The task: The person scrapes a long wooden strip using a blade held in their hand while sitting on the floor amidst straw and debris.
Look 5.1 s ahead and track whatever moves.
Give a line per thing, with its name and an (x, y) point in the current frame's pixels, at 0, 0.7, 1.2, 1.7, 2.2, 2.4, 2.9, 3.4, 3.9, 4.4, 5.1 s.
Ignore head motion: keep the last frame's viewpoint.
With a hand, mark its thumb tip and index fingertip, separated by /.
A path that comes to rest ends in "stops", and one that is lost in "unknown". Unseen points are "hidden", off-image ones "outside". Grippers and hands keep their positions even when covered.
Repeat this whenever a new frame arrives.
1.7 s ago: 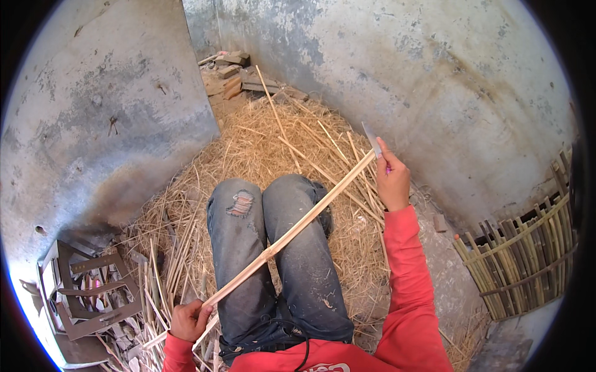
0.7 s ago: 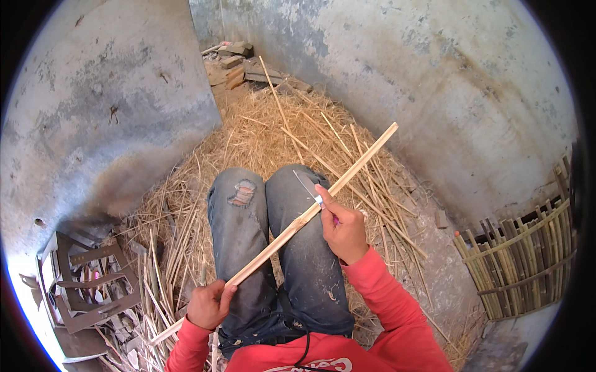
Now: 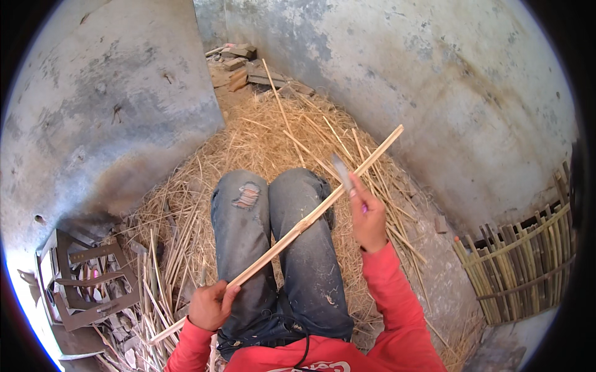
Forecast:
long pale bamboo strip: (300, 227) (277, 241) (302, 221) (277, 241) (252, 252) (258, 248) (294, 223) (299, 221) (303, 220) (307, 215) (311, 210)
knife with pink handle: (347, 181) (336, 182) (312, 204) (355, 177) (367, 165) (347, 179) (320, 201) (318, 202) (324, 209) (326, 199) (345, 194)
left hand: (238, 288)/(225, 300) (214, 295)/(202, 306) (240, 280)/(225, 291) (210, 291)/(205, 309) (188, 294)/(181, 308) (193, 293)/(185, 309) (227, 279)/(217, 299) (234, 279)/(224, 300) (220, 295)/(218, 298) (198, 308)/(197, 318) (198, 304)/(197, 318)
right hand: (352, 193)/(353, 175) (343, 192)/(343, 173) (320, 220)/(317, 198) (359, 190)/(361, 172) (368, 176)/(372, 158) (350, 190)/(352, 170) (326, 215)/(325, 195) (324, 216)/(322, 197) (328, 218)/(334, 203) (330, 209)/(337, 220) (344, 197)/(344, 216)

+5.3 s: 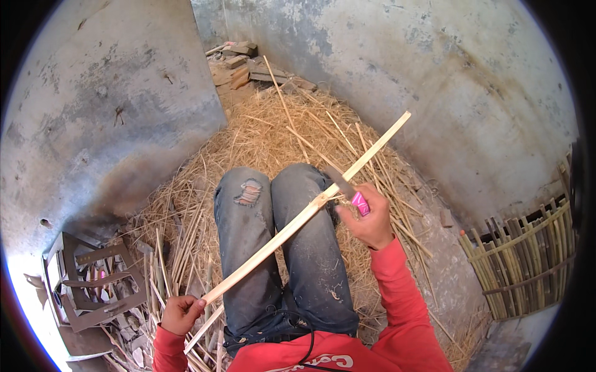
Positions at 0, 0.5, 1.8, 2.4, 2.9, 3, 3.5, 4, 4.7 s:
long pale bamboo strip: (315, 205) (317, 204) (304, 224) (313, 221) (321, 213) (320, 212) (321, 207) (321, 206) (326, 207)
knife with pink handle: (348, 191) (325, 215) (337, 193) (324, 205) (366, 191) (353, 196) (353, 186) (349, 188) (370, 184)
left hand: (202, 302)/(202, 313) (206, 301)/(204, 315) (189, 308)/(184, 326) (202, 308)/(198, 327) (205, 302)/(201, 322) (206, 301)/(201, 321) (210, 298)/(204, 318) (212, 299)/(209, 318) (218, 304)/(214, 322)
right hand: (340, 206)/(347, 193) (341, 216)/(337, 206) (341, 198)/(345, 211) (334, 211)/(331, 224) (353, 204)/(356, 202) (346, 205)/(353, 193) (345, 195)/(360, 185) (343, 196)/(351, 188) (358, 192)/(352, 198)

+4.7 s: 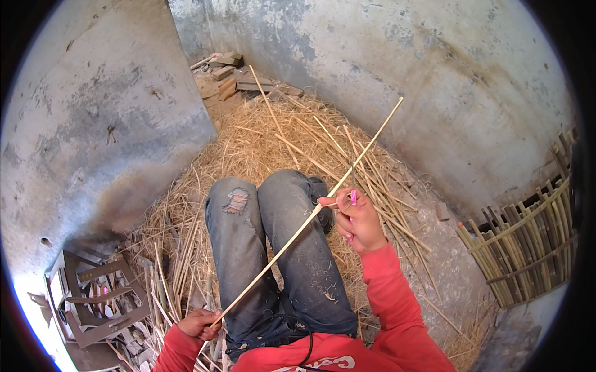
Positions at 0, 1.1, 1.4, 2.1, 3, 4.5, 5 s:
long pale bamboo strip: (316, 210) (290, 230) (293, 228) (305, 217) (311, 212) (311, 205) (309, 211)
knife with pink handle: (354, 184) (382, 135) (340, 170) (316, 202) (321, 201) (318, 188) (358, 151)
left hand: (217, 312)/(214, 329) (195, 317)/(188, 331) (198, 320)/(190, 334) (216, 315)/(208, 332) (213, 306)/(209, 326) (218, 304)/(213, 324) (209, 308)/(205, 326)
right hand: (343, 193)/(338, 199) (384, 140)/(385, 157) (347, 174)/(354, 193) (322, 207)/(331, 224) (320, 211)/(328, 210) (325, 191)/(333, 213) (365, 156)/(364, 175)

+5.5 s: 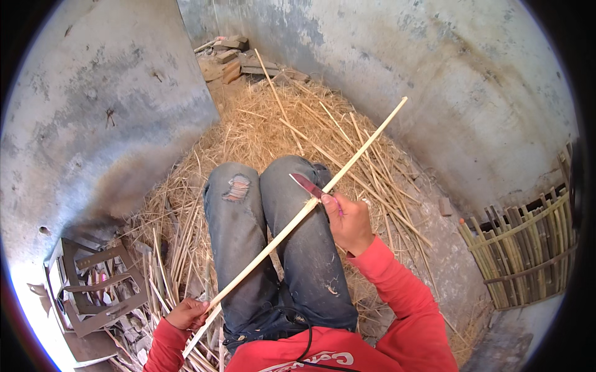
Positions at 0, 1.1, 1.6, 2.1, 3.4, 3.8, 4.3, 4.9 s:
long pale bamboo strip: (309, 206) (308, 207) (270, 232) (284, 221) (284, 217) (295, 209) (279, 222) (293, 217)
knife with pink handle: (316, 192) (353, 150) (396, 134) (325, 187) (298, 197) (318, 185) (360, 145) (299, 208)
left hand: (205, 301)/(201, 320) (198, 306)/(199, 319) (168, 307)/(159, 310) (176, 306)/(163, 312) (179, 307)/(174, 315) (184, 302)/(182, 311) (163, 300)/(156, 307) (180, 305)/(173, 313)
right hand: (328, 193)/(335, 209) (359, 159)/(359, 176) (401, 140)/(399, 156) (333, 195)/(337, 212) (309, 205)/(319, 217) (328, 187)/(332, 206) (370, 150)/(371, 167) (315, 208)/(318, 218)

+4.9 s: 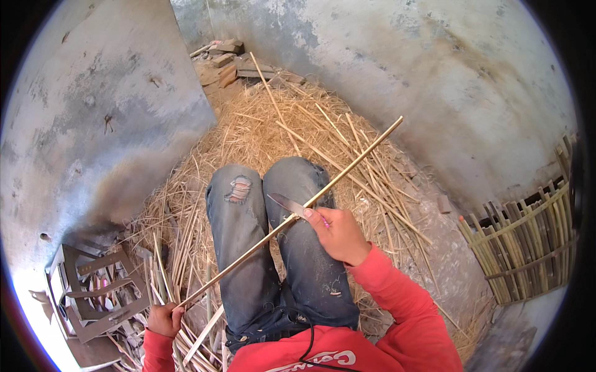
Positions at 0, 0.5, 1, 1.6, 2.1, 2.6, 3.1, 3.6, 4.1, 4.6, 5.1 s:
long pale bamboo strip: (292, 219) (276, 226) (278, 226) (284, 222) (298, 212) (291, 211) (306, 203) (297, 232) (302, 222) (311, 211) (310, 210)
knife with pink handle: (297, 209) (393, 135) (325, 190) (300, 218) (348, 186) (294, 214) (327, 195) (400, 151) (361, 162) (334, 190) (323, 210)
left hand: (182, 308)/(176, 316) (171, 302)/(158, 308) (173, 303)/(161, 310) (188, 307)/(176, 315) (193, 299)/(178, 306) (187, 294)/(179, 304) (198, 297)/(194, 307) (190, 309)/(175, 318) (198, 306)/(181, 316) (208, 304)/(191, 316) (214, 305)/(197, 317)
right hand: (312, 209)/(315, 219) (397, 145)/(396, 161) (335, 200)/(343, 216) (312, 228)/(320, 240) (337, 206)/(339, 211) (314, 215)/(311, 206) (311, 220)/(312, 220) (407, 161)/(406, 169) (368, 170)/(368, 186) (339, 203)/(341, 218) (334, 208)/(338, 231)

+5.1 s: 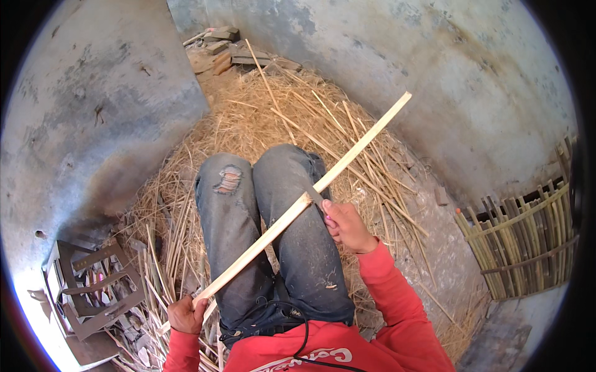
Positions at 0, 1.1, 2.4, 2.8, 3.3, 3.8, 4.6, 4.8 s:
long pale bamboo strip: (304, 200) (309, 187) (286, 202) (288, 199) (295, 193) (298, 189) (268, 211) (271, 209)
knife with pink handle: (319, 201) (336, 187) (328, 171) (298, 189) (314, 175) (307, 177) (303, 173) (363, 119)
left hand: (206, 299)/(190, 312) (201, 294)/(187, 307) (183, 292)/(164, 303) (186, 291)/(169, 304) (189, 289)/(170, 301) (193, 287)/(174, 300) (172, 300)/(166, 317) (174, 298)/(168, 316)
right hand: (330, 198)/(334, 223) (329, 200)/(334, 195) (344, 168)/(346, 183) (319, 186)/(326, 202) (321, 181)/(328, 194) (320, 181)/(325, 197) (324, 169)/(332, 184) (356, 136)/(358, 156)

